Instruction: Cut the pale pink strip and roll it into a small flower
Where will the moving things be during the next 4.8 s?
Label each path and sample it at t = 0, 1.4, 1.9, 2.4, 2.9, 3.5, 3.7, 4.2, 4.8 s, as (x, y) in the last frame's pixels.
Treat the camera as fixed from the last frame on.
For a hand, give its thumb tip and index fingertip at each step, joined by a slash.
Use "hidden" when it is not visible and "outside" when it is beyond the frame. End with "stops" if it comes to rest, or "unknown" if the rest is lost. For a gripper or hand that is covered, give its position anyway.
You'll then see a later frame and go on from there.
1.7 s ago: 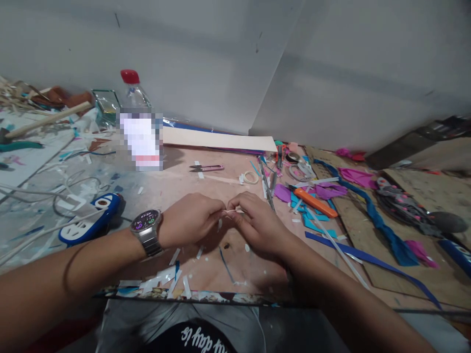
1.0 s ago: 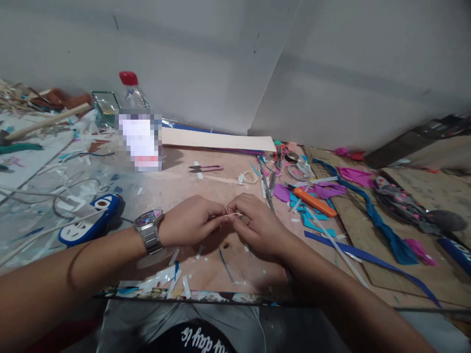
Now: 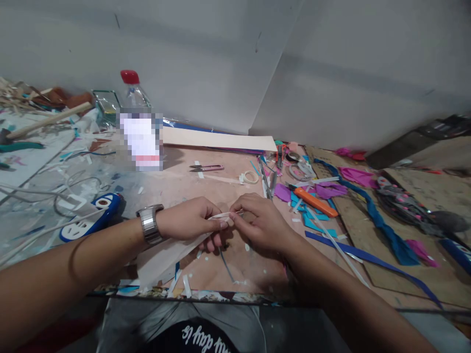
pale pink paper strip: (177, 251) (171, 258) (180, 254) (181, 254) (186, 246) (229, 211) (229, 211) (233, 209) (233, 209)
left hand: (238, 222)/(226, 239) (234, 226)/(225, 243) (238, 218)/(228, 240) (237, 222)/(228, 235) (236, 210)/(226, 229) (224, 209)/(218, 215) (220, 211)/(216, 215) (218, 215)/(218, 215) (218, 219)/(217, 216)

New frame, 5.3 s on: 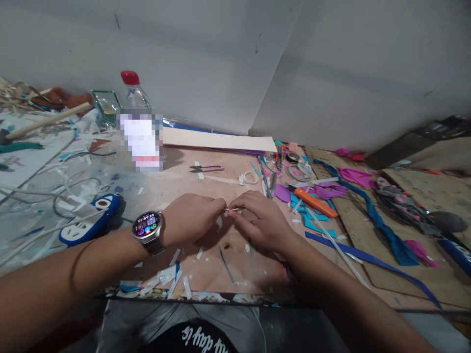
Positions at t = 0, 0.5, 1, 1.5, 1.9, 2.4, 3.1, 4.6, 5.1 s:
pale pink paper strip: (231, 210) (229, 208) (226, 213) (217, 214) (195, 233) (220, 217) (195, 238) (225, 213) (221, 216)
left hand: (223, 216)/(216, 215) (223, 211)/(217, 216) (228, 216)/(220, 225) (230, 216)/(226, 230) (233, 213)/(226, 229) (237, 222)/(229, 239) (232, 212)/(226, 231) (228, 218)/(221, 227) (233, 221)/(226, 241)

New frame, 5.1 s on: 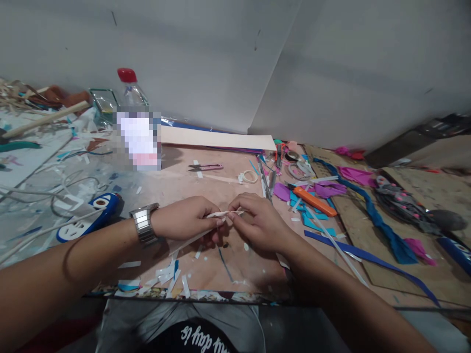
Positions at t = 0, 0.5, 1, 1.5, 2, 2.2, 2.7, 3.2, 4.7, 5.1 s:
pale pink paper strip: (219, 215) (194, 239) (193, 233) (225, 212) (226, 209) (226, 211) (224, 206) (215, 212) (229, 211) (228, 208)
left hand: (232, 220)/(224, 240) (233, 227)/(223, 241) (232, 222)/(222, 235) (218, 214)/(214, 221) (220, 212)/(210, 218) (222, 214)/(212, 220) (223, 211)/(214, 220) (230, 216)/(222, 232) (215, 213)/(215, 218) (223, 212)/(217, 218)

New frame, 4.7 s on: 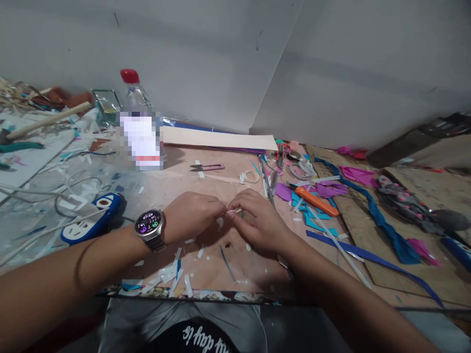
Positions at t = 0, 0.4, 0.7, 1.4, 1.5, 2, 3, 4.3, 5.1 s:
pale pink paper strip: (232, 211) (230, 208) (230, 209) (215, 224) (215, 226) (212, 224) (231, 210) (228, 207) (220, 212)
left hand: (217, 213)/(217, 218) (226, 212)/(219, 218) (225, 210)/(218, 218) (235, 215)/(229, 234) (232, 220)/(229, 235) (234, 215)/(224, 226) (223, 209)/(222, 212) (221, 208)/(215, 213) (230, 217)/(222, 231)

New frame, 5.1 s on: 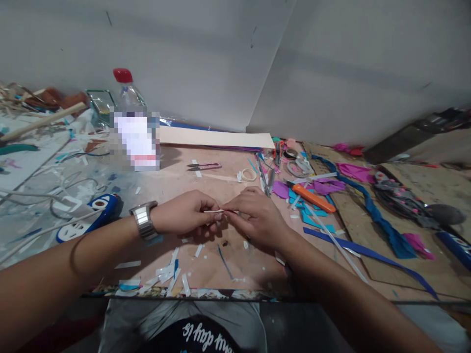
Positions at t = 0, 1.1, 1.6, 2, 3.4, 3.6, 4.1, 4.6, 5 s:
pale pink paper strip: (216, 211) (218, 213) (217, 215) (226, 208) (229, 211) (228, 210) stops
left hand: (226, 216)/(219, 229) (225, 217)/(218, 226) (227, 208)/(224, 224) (226, 209)/(218, 221) (225, 213)/(214, 221) (226, 213)/(215, 220) (226, 217)/(219, 226) (227, 214)/(221, 222) (230, 211)/(219, 222)

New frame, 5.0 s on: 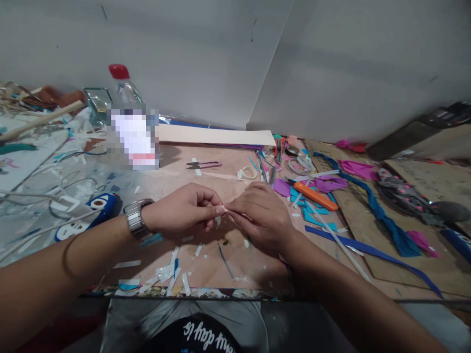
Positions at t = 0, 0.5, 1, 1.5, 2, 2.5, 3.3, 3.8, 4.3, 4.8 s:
pale pink paper strip: (224, 210) (226, 205) (233, 204) (232, 209) (228, 209) stops
left hand: (230, 210)/(219, 221) (224, 206)/(219, 210) (231, 202)/(223, 223) (227, 211)/(221, 216) (232, 205)/(223, 224) (228, 208)/(222, 218) (229, 201)/(224, 222) (225, 211)/(219, 221) (226, 200)/(224, 223) (228, 207)/(221, 220)

